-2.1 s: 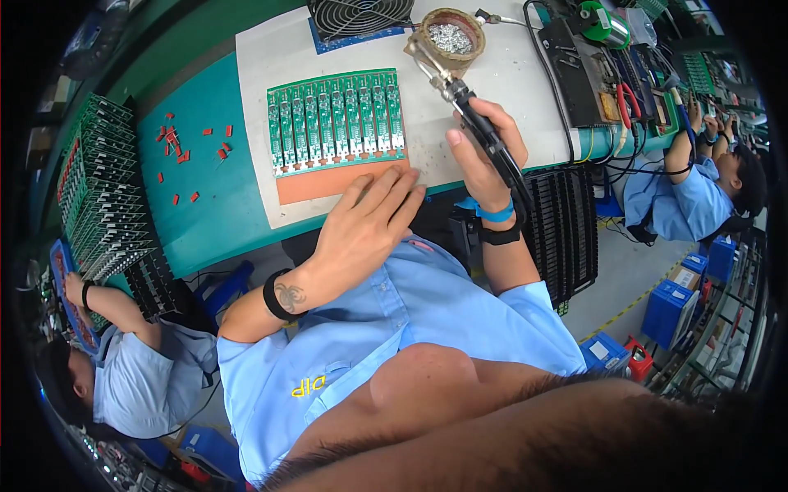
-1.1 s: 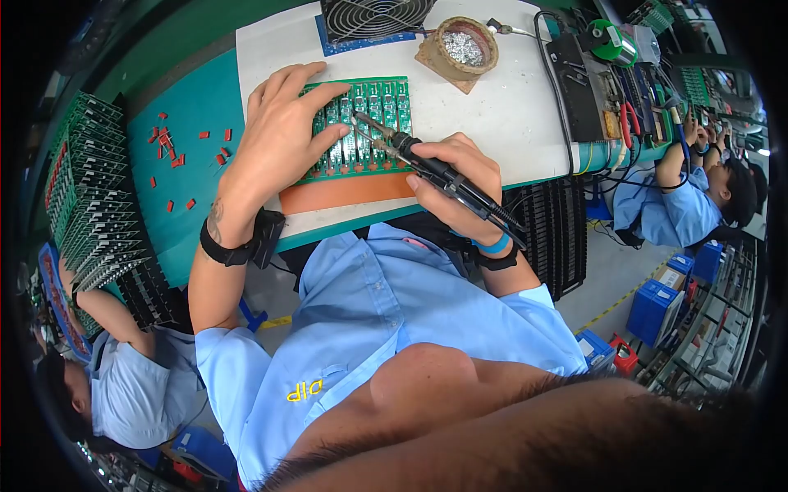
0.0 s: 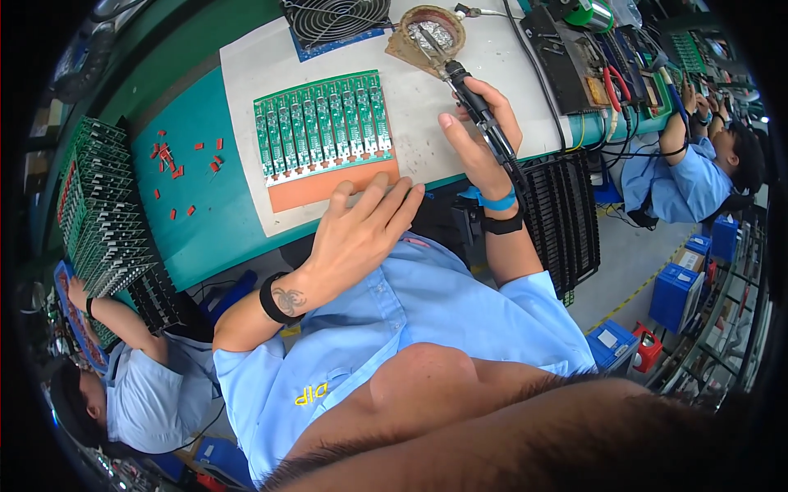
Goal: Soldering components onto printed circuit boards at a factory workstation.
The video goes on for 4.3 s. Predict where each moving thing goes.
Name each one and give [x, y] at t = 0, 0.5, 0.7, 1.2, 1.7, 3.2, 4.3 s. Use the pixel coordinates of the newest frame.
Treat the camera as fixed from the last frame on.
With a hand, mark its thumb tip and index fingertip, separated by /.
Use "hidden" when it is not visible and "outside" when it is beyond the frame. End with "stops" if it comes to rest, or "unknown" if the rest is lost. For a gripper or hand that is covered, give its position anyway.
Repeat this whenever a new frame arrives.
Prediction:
green circuit board panel: [324, 127] [311, 127] [314, 128] [314, 128] [314, 128] [299, 136] [299, 136]
orange fixture plate: [323, 187] [281, 175] [325, 196] [325, 196] [325, 196] [241, 135] [244, 136]
black soldering iron with solder feeder: [478, 113] [470, 121] [453, 154] [457, 185] [455, 183] [464, 140] hidden
left hand: [395, 226]/[411, 189] [337, 230]/[331, 192] [326, 172]/[326, 128] [344, 148]/[365, 117] unknown
right hand: [439, 117]/[463, 77] [435, 132]/[452, 94] [433, 165]/[443, 127] [440, 194]/[441, 165] [439, 193]/[439, 165] [439, 163]/[452, 122] unknown

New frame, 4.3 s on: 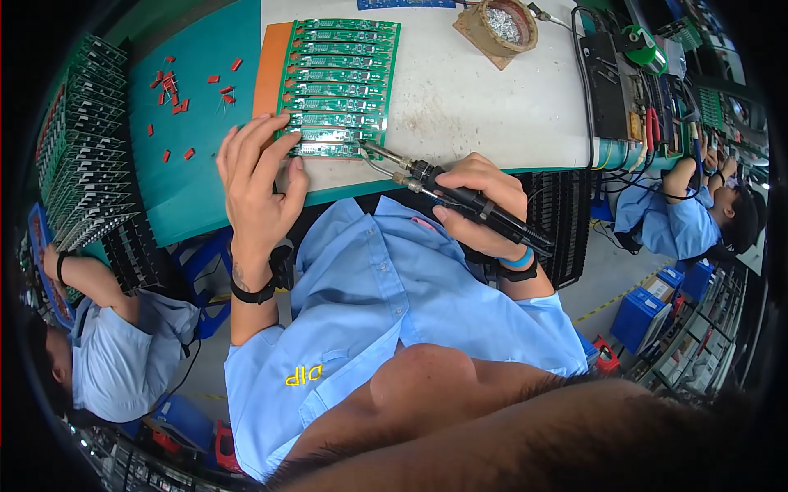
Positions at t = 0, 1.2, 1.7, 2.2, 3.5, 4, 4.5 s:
black soldering iron with solder feeder: hidden [460, 183] [460, 183] [468, 179] [464, 161] stops

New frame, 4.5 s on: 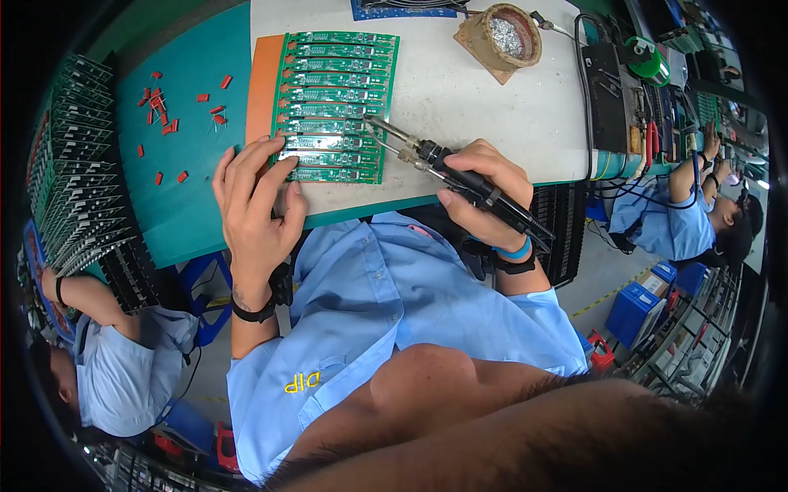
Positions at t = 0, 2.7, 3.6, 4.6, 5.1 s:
black soldering iron with solder feeder: [461, 180] [462, 163] [529, 126] [463, 154] [468, 153]
right hand: [442, 193]/[449, 160] [441, 179]/[448, 147] [496, 143]/[526, 112] [441, 168]/[448, 131] [445, 166]/[454, 130]

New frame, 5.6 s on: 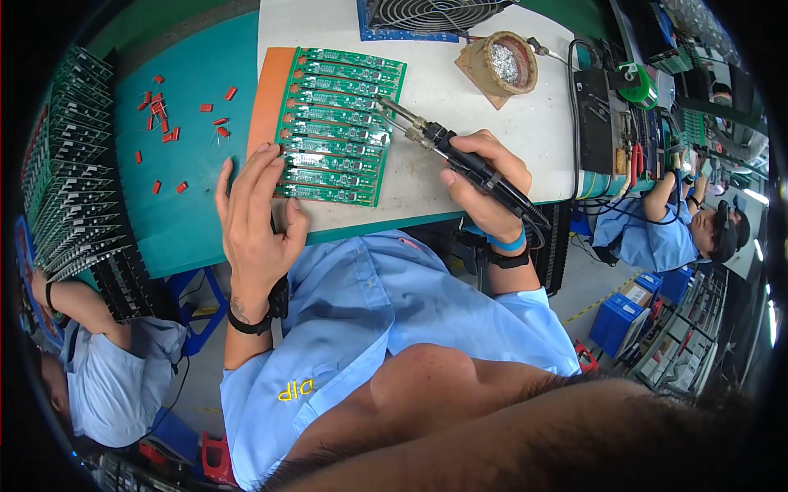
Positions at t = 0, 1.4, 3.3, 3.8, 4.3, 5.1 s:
black soldering iron with solder feeder: [467, 164] [482, 156] [480, 181] [478, 177] [478, 178] [484, 164]
right hand: [443, 175]/[451, 142] [459, 174]/[472, 138] [457, 189]/[469, 158] [453, 187]/[466, 156] [453, 187]/[466, 157] [458, 172]/[470, 143]

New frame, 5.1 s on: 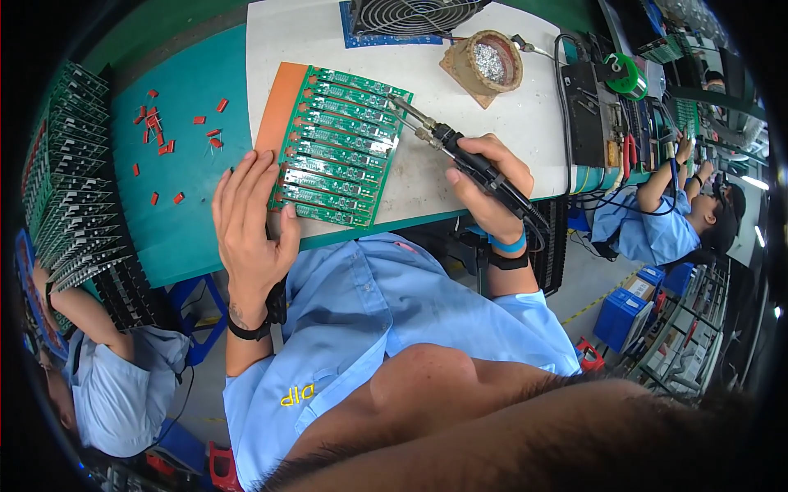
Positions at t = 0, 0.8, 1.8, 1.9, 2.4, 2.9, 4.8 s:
green circuit board panel: [340, 144] [340, 144] [370, 160] [407, 187] [367, 196] [362, 202] [359, 206]
black soldering iron with solder feeder: [473, 164] [481, 166] [517, 145] [516, 147] [518, 146] [518, 145] hidden
left hand: [281, 205]/[275, 164] [280, 205]/[274, 164] [314, 208]/[295, 200] [326, 223]/[312, 219] [324, 243]/[326, 250] [328, 253]/[324, 263] [330, 261]/[331, 263]
right hand: [448, 172]/[458, 143] [456, 175]/[468, 145] [480, 140]/[516, 113] [480, 140]/[514, 113] [478, 145]/[513, 117] [481, 145]/[518, 119] unknown

